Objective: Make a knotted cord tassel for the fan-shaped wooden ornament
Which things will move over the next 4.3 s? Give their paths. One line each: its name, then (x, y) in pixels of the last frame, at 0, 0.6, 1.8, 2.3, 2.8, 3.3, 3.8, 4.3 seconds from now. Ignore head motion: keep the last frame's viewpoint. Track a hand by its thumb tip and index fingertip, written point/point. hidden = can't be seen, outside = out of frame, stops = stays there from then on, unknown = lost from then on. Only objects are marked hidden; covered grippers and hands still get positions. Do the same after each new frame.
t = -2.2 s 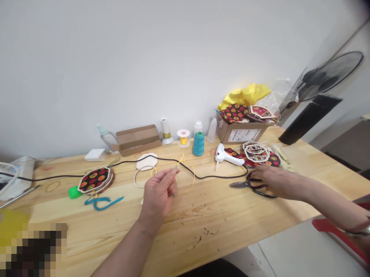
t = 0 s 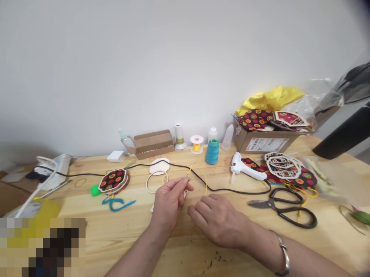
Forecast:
teal tassel with yellow cord: (188, 177) (205, 196) (195, 181) (190, 178) (192, 180) (193, 181) stops
left hand: (187, 177)/(190, 183) (206, 199)/(204, 212) (194, 183)/(196, 187) (190, 179)/(192, 182) (193, 182)/(195, 180) stops
right hand: (195, 213)/(196, 216) (201, 188)/(203, 193) (196, 190)/(201, 199) (203, 184)/(201, 187) (197, 192)/(196, 190) (198, 192)/(196, 191) (202, 185)/(201, 189) (200, 183)/(200, 186)

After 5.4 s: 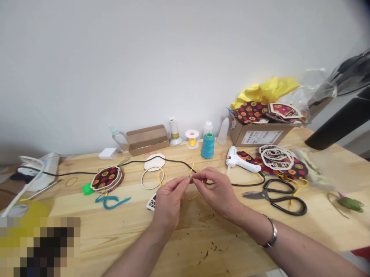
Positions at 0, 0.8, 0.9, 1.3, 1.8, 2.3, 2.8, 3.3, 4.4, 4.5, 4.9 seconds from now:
teal tassel with yellow cord: (191, 175) (191, 177) (189, 175) (185, 172) (184, 171) (186, 172) (187, 173) (188, 175) stops
right hand: (196, 179)/(192, 180) (198, 181)/(197, 187) (198, 182)/(197, 188) (194, 193)/(192, 197) (191, 212)/(195, 220) (196, 182)/(195, 180) (196, 181)/(194, 179) (197, 177)/(194, 181) (200, 181)/(192, 182) (197, 183)/(192, 182) (196, 181)/(193, 183)

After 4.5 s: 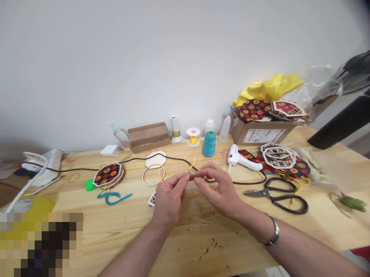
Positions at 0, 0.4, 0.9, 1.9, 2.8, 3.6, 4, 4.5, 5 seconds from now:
teal tassel with yellow cord: (190, 172) (191, 172) (190, 172) (187, 170) (196, 178) (188, 170) stops
left hand: (189, 175)/(192, 175) (191, 176)/(193, 176) (189, 176)/(192, 174) (187, 174)/(192, 174) (194, 179)/(200, 183) (186, 175)/(190, 181) (185, 173)/(188, 181) (186, 174)/(189, 176) (187, 174)/(189, 177)
right hand: (199, 180)/(193, 180) (197, 179)/(194, 180) (196, 183)/(193, 186) (190, 204)/(204, 220) (197, 173)/(200, 179) (189, 190)/(192, 201) (196, 192)/(192, 196) (186, 192)/(183, 191) (195, 192)/(191, 195)

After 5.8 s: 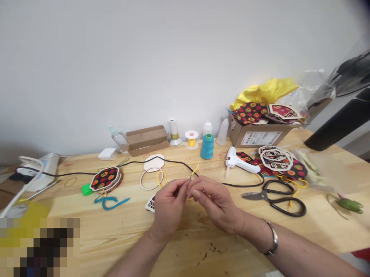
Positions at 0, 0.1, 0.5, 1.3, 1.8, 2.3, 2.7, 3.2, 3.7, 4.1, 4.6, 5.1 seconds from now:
teal tassel with yellow cord: (191, 178) (191, 178) (193, 179) (192, 180) (185, 174) (192, 178) (193, 179) (196, 180) (201, 174) (211, 160) (194, 178) (186, 182)
left hand: (190, 184)/(192, 184) (191, 185)/(193, 184) (191, 186)/(194, 185) (190, 186)/(194, 184) (185, 177)/(187, 177) (191, 181)/(194, 181) (191, 181)/(196, 181) (196, 183)/(198, 189) (198, 185)/(201, 189) (199, 187)/(202, 193) (196, 183)/(208, 193) (193, 186)/(197, 188)
right hand: (195, 193)/(190, 203) (196, 194)/(192, 205) (195, 199)/(195, 211) (194, 206)/(197, 218) (192, 228)/(192, 227) (192, 179)/(192, 181) (194, 177)/(194, 183) (195, 177)/(199, 185) (205, 164)/(202, 171) (220, 150)/(219, 155) (201, 174)/(197, 178) (190, 205)/(182, 211)

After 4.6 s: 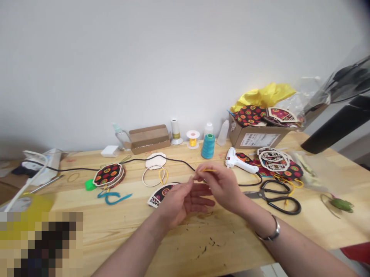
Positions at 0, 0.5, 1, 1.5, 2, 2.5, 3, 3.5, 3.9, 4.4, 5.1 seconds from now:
large black scissors: (271, 197) (271, 197) (271, 197) (271, 197) (266, 196) (271, 208) (264, 212) (230, 191) (225, 191) (224, 191) (258, 205)
teal tassel with yellow cord: (197, 175) (188, 178) (188, 187) (191, 188) (192, 177) (190, 176) (191, 177) (196, 181) (196, 182) (196, 182) (193, 178)
left hand: (198, 179)/(209, 189) (195, 182)/(199, 184) (191, 176)/(194, 182) (194, 178)/(198, 187) (195, 179)/(198, 186) (192, 178)/(197, 183) (193, 179)/(198, 182) (196, 182)/(202, 186) (198, 184)/(205, 187) (198, 184)/(206, 183) (194, 180)/(200, 180)
right hand: (203, 171)/(199, 175) (192, 200)/(184, 206) (190, 208)/(192, 216) (242, 200)/(230, 193) (275, 196)/(259, 188) (287, 213)/(267, 199) (270, 217)/(260, 209) (223, 202)/(235, 201) (216, 204)/(229, 201) (215, 206)/(229, 203) (260, 210)/(264, 211)

